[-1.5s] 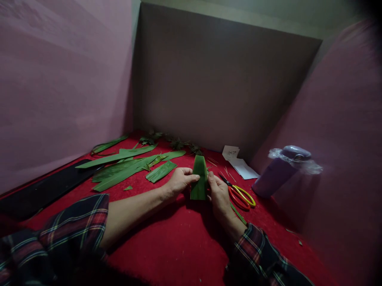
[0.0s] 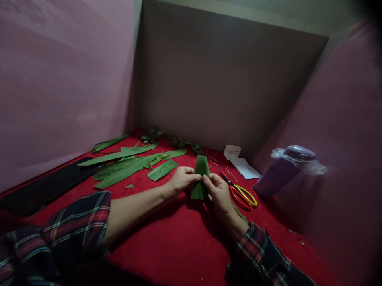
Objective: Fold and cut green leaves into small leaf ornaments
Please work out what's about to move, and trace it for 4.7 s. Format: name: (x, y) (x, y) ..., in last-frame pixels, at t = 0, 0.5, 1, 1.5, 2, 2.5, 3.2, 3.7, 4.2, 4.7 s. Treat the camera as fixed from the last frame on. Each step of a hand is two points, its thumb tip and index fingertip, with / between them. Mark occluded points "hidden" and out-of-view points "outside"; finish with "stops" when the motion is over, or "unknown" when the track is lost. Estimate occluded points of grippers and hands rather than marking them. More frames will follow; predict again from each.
left hand: (203, 177)/(198, 179) (204, 176)/(196, 180) (204, 175)/(196, 180) (204, 176)/(197, 180) (202, 166)/(197, 179) (206, 183)/(198, 186) (206, 183)/(198, 185) (207, 182)/(199, 185) (205, 175)/(199, 179) (205, 176)/(199, 179)

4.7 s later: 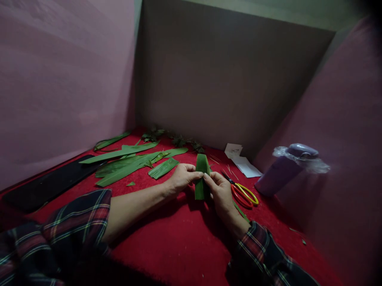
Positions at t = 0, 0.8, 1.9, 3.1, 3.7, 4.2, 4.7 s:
left hand: (206, 174)/(200, 177) (205, 172)/(199, 175) (205, 172)/(201, 175) (205, 172)/(202, 176) (205, 172)/(202, 176) (203, 170)/(200, 174) (201, 167)/(196, 172)
right hand: (205, 175)/(206, 179) (202, 176)/(202, 179) (202, 177)/(203, 180) (202, 177)/(204, 181) (203, 177)/(204, 181) (233, 170)/(233, 173) (238, 190)/(239, 189)

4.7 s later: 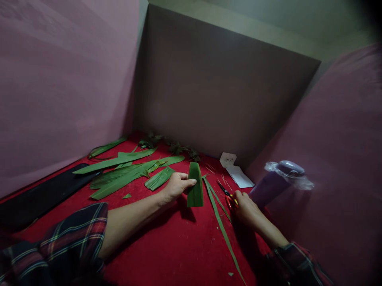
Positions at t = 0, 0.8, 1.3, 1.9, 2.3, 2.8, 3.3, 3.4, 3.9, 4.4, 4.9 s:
wide green leaf piece: (195, 184) (177, 158) (163, 148) (167, 151) (170, 153) (170, 153) (170, 152) (171, 153) (169, 152) (172, 153) (173, 154)
scissors with red and yellow handles: (232, 199) (201, 186) (183, 182) (183, 184) (184, 185) (183, 186) (186, 184) (186, 184) (185, 186) stops
left hand: (198, 181)/(194, 185) (178, 155)/(175, 157) (164, 145)/(160, 147) (169, 148)/(165, 152) (171, 150)/(168, 153) (172, 149)/(169, 153) (172, 150)/(169, 153) (173, 150)/(170, 153) (171, 149)/(168, 152) (174, 150)/(170, 153) (175, 151)/(171, 155)
right hand: (232, 201)/(233, 201) (194, 188)/(198, 184) (179, 179)/(178, 183) (182, 182)/(178, 184) (182, 182)/(179, 184) (180, 186)/(178, 185) (182, 184)/(181, 185) (182, 184)/(181, 185) (179, 188)/(180, 186) (175, 190)/(179, 187) (176, 190)/(180, 187)

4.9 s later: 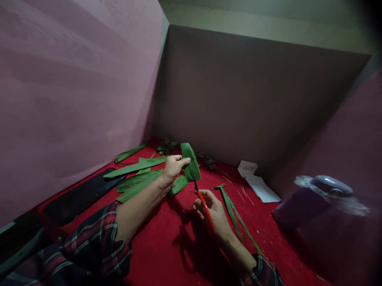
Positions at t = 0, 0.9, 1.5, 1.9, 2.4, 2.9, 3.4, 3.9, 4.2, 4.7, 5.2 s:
wide green leaf piece: (190, 162) (190, 162) (191, 162) (193, 163) (193, 164) (194, 166) (196, 166) stops
left hand: (192, 159)/(189, 163) (193, 159)/(189, 163) (192, 159)/(188, 163) (194, 161)/(191, 164) (195, 161)/(192, 164) (197, 163)/(194, 165) (198, 163)/(193, 165) stops

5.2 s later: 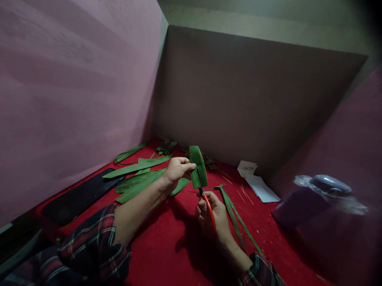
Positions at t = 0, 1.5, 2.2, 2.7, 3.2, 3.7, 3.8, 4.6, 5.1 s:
wide green leaf piece: (198, 167) (201, 171) (202, 171) (202, 173) (202, 173) (202, 174) stops
left hand: (198, 166)/(191, 168) (201, 170)/(195, 173) (201, 171)/(195, 173) (201, 171)/(195, 173) (201, 171)/(195, 173) (202, 173)/(194, 174) (203, 173)/(195, 174) (204, 173)/(199, 173) (200, 169)/(195, 171)
right hand: (199, 199)/(200, 198) (201, 197)/(204, 192) (200, 198)/(206, 188) stops

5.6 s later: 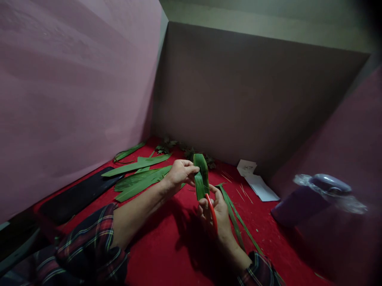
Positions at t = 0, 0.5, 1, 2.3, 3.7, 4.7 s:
wide green leaf piece: (201, 176) (201, 177) (202, 178) (199, 182) (200, 184) (202, 185)
right hand: (200, 198)/(205, 187) (207, 199)/(204, 186) (203, 197)/(207, 187) stops

